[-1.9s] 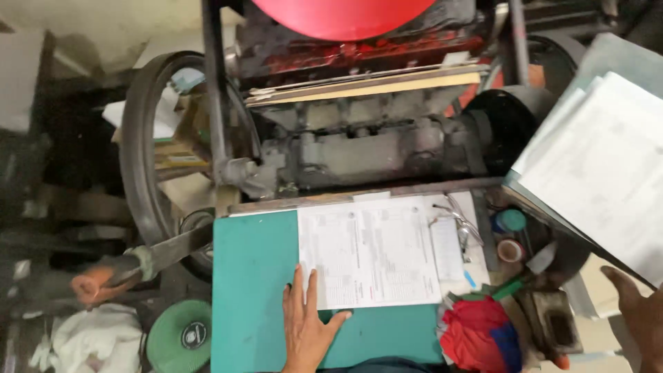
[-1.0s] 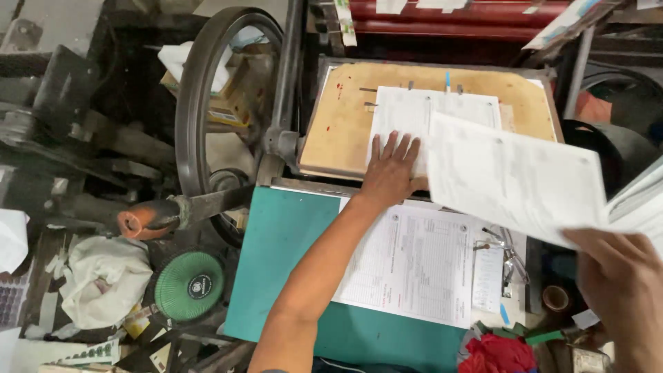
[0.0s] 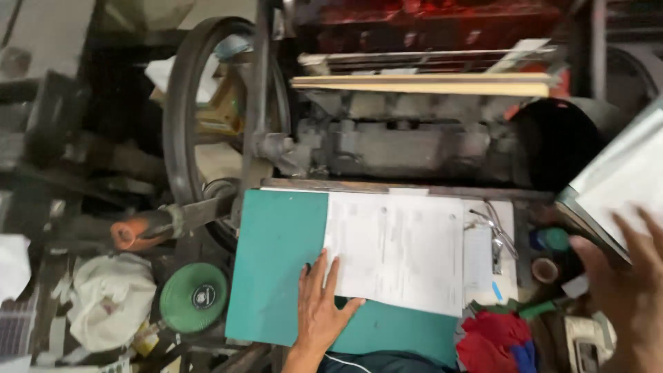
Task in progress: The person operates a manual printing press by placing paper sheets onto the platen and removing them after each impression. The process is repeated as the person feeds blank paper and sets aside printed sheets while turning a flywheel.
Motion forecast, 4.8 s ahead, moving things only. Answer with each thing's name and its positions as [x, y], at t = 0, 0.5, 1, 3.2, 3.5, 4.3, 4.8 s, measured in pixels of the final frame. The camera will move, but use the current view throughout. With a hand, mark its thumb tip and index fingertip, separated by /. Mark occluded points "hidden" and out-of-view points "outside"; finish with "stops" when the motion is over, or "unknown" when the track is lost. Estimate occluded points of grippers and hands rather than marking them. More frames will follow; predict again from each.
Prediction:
white paper form: [412, 121] [413, 118] [413, 115] [403, 241] [403, 241] hidden hidden
white paper form: [630, 186] [573, 182] [533, 180] [407, 110] [406, 188] [403, 242] [403, 242]
white paper form: hidden hidden hidden [526, 151] [431, 122] hidden hidden
white paper form: hidden hidden hidden hidden hidden [603, 208] [531, 179]
left hand: [364, 307]/[338, 260] [361, 301]/[331, 249] [412, 185]/[396, 146] [409, 168]/[393, 129] [356, 217]/[365, 204] [369, 303]/[343, 258] [361, 246]/[339, 208]

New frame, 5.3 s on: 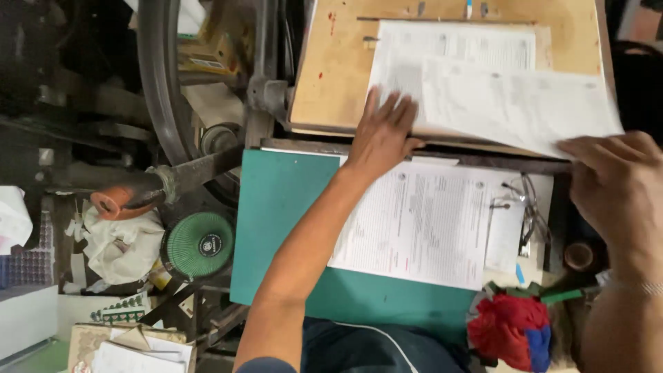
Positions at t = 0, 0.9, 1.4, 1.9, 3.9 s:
white paper form: [445, 62] [407, 219] [415, 223] [415, 223] hidden
white paper form: [518, 109] hidden hidden [451, 54] [414, 217]
white paper form: hidden outside hidden hidden [452, 54]
left hand: [414, 144]/[409, 104] [370, 275]/[341, 224] [370, 269]/[341, 211] [437, 138]/[422, 87] [435, 130]/[418, 78]
right hand: [592, 147]/[575, 148] [616, 234]/[645, 188] unknown

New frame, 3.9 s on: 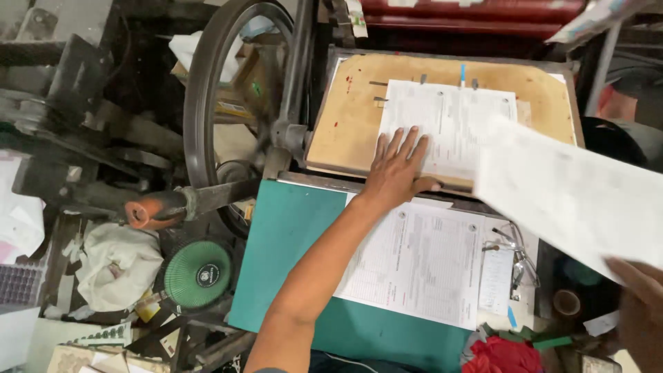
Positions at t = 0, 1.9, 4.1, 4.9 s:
white paper form: [448, 126] [413, 259] hidden hidden
white paper form: [575, 199] [447, 117] [447, 117] hidden
white paper form: hidden hidden [438, 121] [410, 253]
left hand: [434, 184]/[420, 141] [420, 198]/[410, 162] [420, 182]/[409, 144] [370, 308]/[348, 254]

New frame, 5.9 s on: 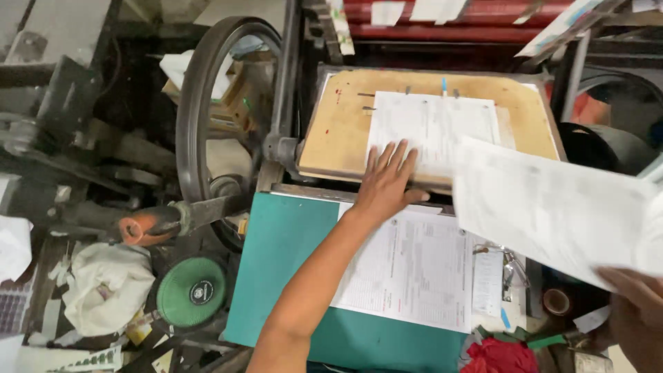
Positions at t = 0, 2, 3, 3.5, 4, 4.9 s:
white paper form: [433, 133] [402, 275] hidden hidden hidden hidden
white paper form: [554, 212] [427, 143] [396, 270] [405, 270] [405, 270] hidden
white paper form: hidden [552, 218] hidden hidden [422, 142] [397, 273]
white paper form: hidden hidden [631, 218] [582, 208] [531, 198] hidden
left hand: [423, 197]/[409, 156] [415, 204]/[401, 162] [357, 320]/[333, 270] [363, 295]/[342, 252] [419, 199]/[402, 156] [360, 324]/[337, 275]
right hand: [610, 258]/[599, 246] [615, 284]/[598, 269] [572, 271]/[584, 242] unknown

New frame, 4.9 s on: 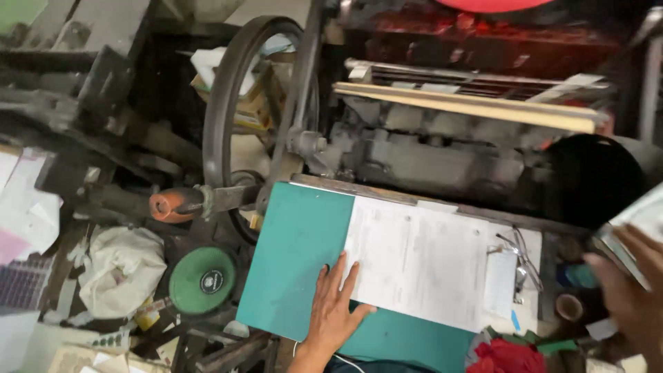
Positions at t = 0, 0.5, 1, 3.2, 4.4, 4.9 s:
white paper form: [647, 212] [603, 223] [576, 229] [454, 132] [415, 261] [424, 263]
white paper form: hidden hidden hidden hidden [653, 244] [609, 232]
left hand: [374, 315]/[354, 265] [373, 304]/[352, 250] [439, 203]/[429, 169] [439, 197]/[429, 159] [372, 313]/[355, 262] [373, 303]/[353, 250]

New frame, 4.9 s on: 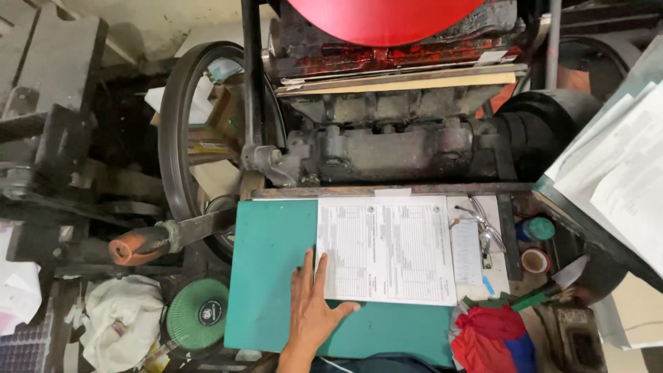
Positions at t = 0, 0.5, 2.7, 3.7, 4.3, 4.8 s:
white paper form: [550, 178] [523, 176] [384, 121] [374, 252] [383, 248] [383, 248]
white paper form: hidden hidden hidden [596, 177] [527, 162] [477, 152]
left hand: [352, 301]/[321, 254] [391, 187]/[374, 156] [399, 183]/[383, 148] [359, 311]/[323, 268] [355, 306]/[322, 252] [398, 173]/[377, 137]

